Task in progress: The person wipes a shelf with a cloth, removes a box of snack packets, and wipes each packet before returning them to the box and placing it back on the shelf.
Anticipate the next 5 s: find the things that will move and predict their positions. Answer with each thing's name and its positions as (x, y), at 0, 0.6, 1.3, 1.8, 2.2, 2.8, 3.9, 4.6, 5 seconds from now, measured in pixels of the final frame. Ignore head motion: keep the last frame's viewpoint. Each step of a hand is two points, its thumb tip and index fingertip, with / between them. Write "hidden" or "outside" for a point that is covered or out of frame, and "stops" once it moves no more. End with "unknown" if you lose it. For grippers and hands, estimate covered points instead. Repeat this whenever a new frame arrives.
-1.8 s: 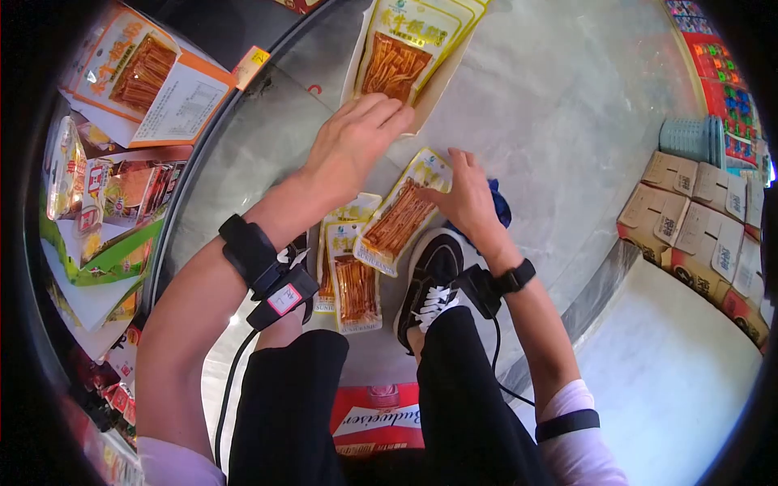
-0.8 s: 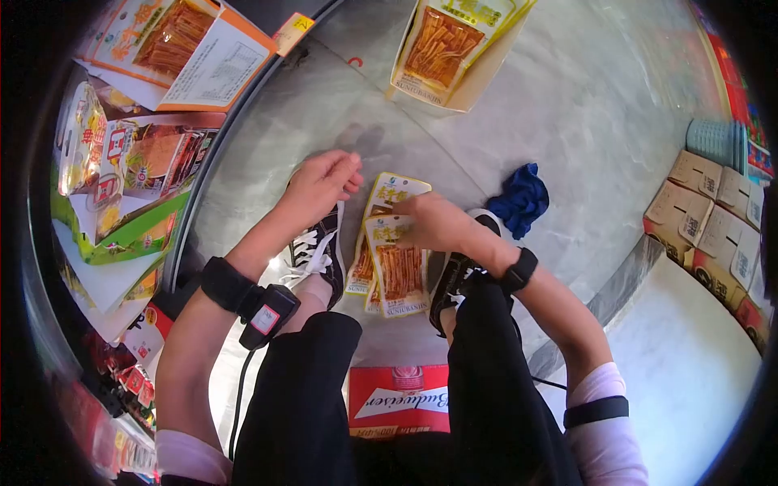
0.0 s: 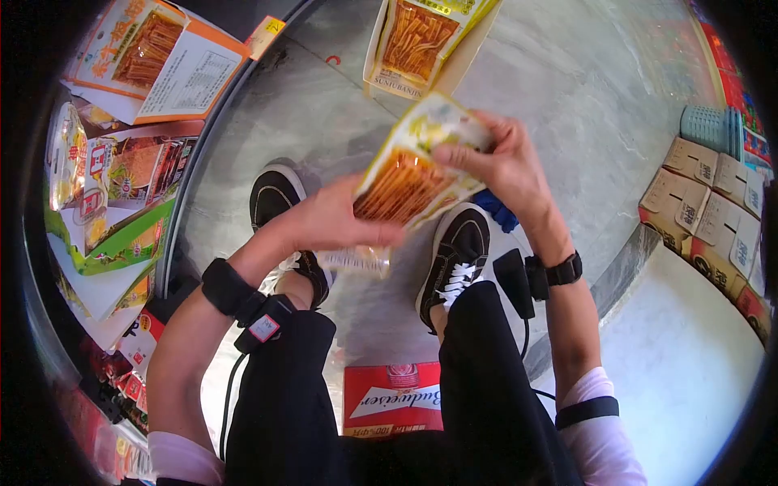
yellow snack packet: (417, 170) (406, 144) (373, 121) (383, 135) (377, 95) (385, 123) (456, 128) (505, 140) (497, 138)
yellow snack packet: (411, 188) (421, 145) (355, 127) (368, 141) (377, 102) (385, 123) (376, 113) (454, 107) (447, 112)
yellow snack packet: (371, 231) (387, 150) (334, 122) (348, 146) (334, 108) (375, 132) (314, 75) (343, 112) (375, 126)
left hand: (400, 249)/(404, 195) (421, 160)/(429, 135) (362, 95)/(373, 71) (361, 94)/(389, 92) (347, 65)/(370, 44) (324, 70)/(379, 70) (345, 81)/(371, 66) (335, 60)/(368, 72) (374, 90)/(400, 88)
right hand: (432, 159)/(433, 143) (401, 205)/(429, 112) (392, 242)/(370, 197) (383, 245)/(379, 230) (388, 237)/(381, 198) (399, 242)/(391, 213) (459, 167)/(457, 129) (485, 169)/(503, 118) (487, 157)/(503, 111)

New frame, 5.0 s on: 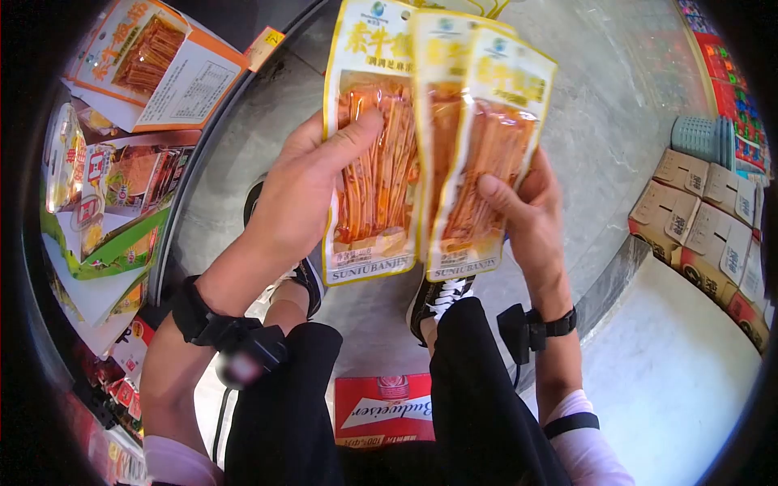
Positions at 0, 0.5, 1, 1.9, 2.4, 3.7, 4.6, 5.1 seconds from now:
yellow snack packet: (489, 158) (564, 187) (463, 155) (488, 177) (534, 73) (415, 128) (417, 175) (421, 191)
yellow snack packet: (442, 140) (550, 145) (433, 124) (471, 164) (539, 37) (418, 114) (425, 159) (423, 174)
yellow snack packet: (371, 146) (392, 136) (410, 118) (454, 157) (539, 21) (414, 93) (422, 146) (418, 114)
left hand: (372, 112)/(396, 109) (383, 147)/(397, 124) (459, 180)/(461, 140) (421, 272)/(439, 268) (376, 181)/(392, 108) (380, 158)/(377, 128) (374, 170)/(386, 155) (378, 173)/(407, 139)
right hand: (479, 177)/(495, 131) (565, 193)/(557, 134) (425, 203)/(458, 135) (509, 184)/(455, 170) (562, 63)/(547, 39) (458, 91)/(463, 69) (448, 119)/(438, 103) (446, 100)/(446, 94)

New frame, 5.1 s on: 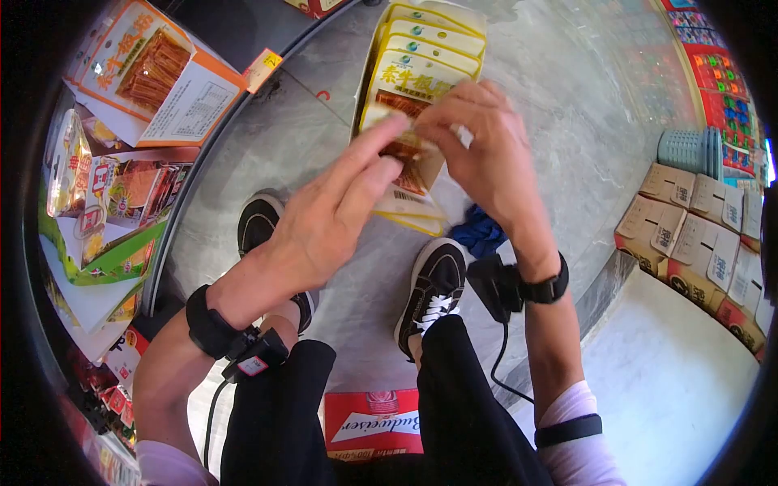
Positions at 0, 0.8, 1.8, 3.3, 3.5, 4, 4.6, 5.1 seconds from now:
yellow snack packet: (408, 216) (417, 177) (423, 157) (440, 98) (397, 60) (344, 24) outside outside
yellow snack packet: (411, 200) (418, 163) (417, 147) (429, 74) (376, 52) (332, 13) hidden hidden
yellow snack packet: (407, 143) (409, 132) (414, 139) (409, 62) (361, 42) (320, 7) hidden hidden
display box of yellow snack packets: (417, 103) (417, 103) (407, 108) (339, 24) (306, 17) (281, 7) outside outside
left hand: (369, 199)/(396, 168) (379, 178)/(389, 159) (380, 177)/(375, 159) (297, 269)/(270, 271) (294, 271)/(272, 268) (295, 271)/(277, 268) (295, 270)/(274, 270) (294, 269)/(268, 273)
right hand: (434, 129)/(433, 124) (435, 109)/(437, 84) (425, 212)/(451, 164) (407, 184)/(397, 125) (377, 164)/(369, 99) (336, 118)/(336, 76) outside (207, 9)/(232, 24)

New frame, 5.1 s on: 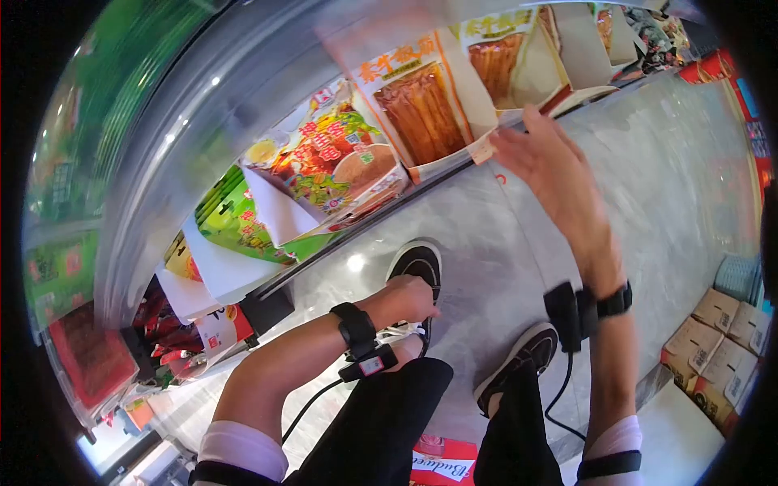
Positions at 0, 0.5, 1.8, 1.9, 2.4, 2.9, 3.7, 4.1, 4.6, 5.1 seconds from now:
orange and white display box: (423, 107) (425, 105) (569, 259) (568, 260) (553, 263) (552, 260) (549, 261) stops
bunch of orange snack packets: (416, 102) (416, 102) (574, 275) (574, 275) (549, 286) (620, 325) (574, 323) stops
bunch of orange snack packets: hidden hidden (590, 248) (590, 248) (590, 248) (590, 248) (590, 248) (578, 247) (569, 263) (566, 299)
left hand: (440, 315)/(409, 310) (440, 316)/(410, 309) (504, 307)/(464, 296) (541, 303)/(502, 295) (510, 284)/(500, 281) (507, 281)/(495, 287) (504, 281)/(496, 276) (502, 285)/(492, 283) (503, 283)/(495, 280) (498, 282)/(496, 275)
right hand: (530, 110)/(512, 117) (447, 139)/(438, 145) (588, 322)/(573, 331) (602, 313)/(598, 305) (560, 299)/(578, 271) (656, 344)/(665, 333) (600, 266)/(628, 236) (574, 276)/(589, 263) (571, 269)/(588, 242) (580, 318)/(583, 311)

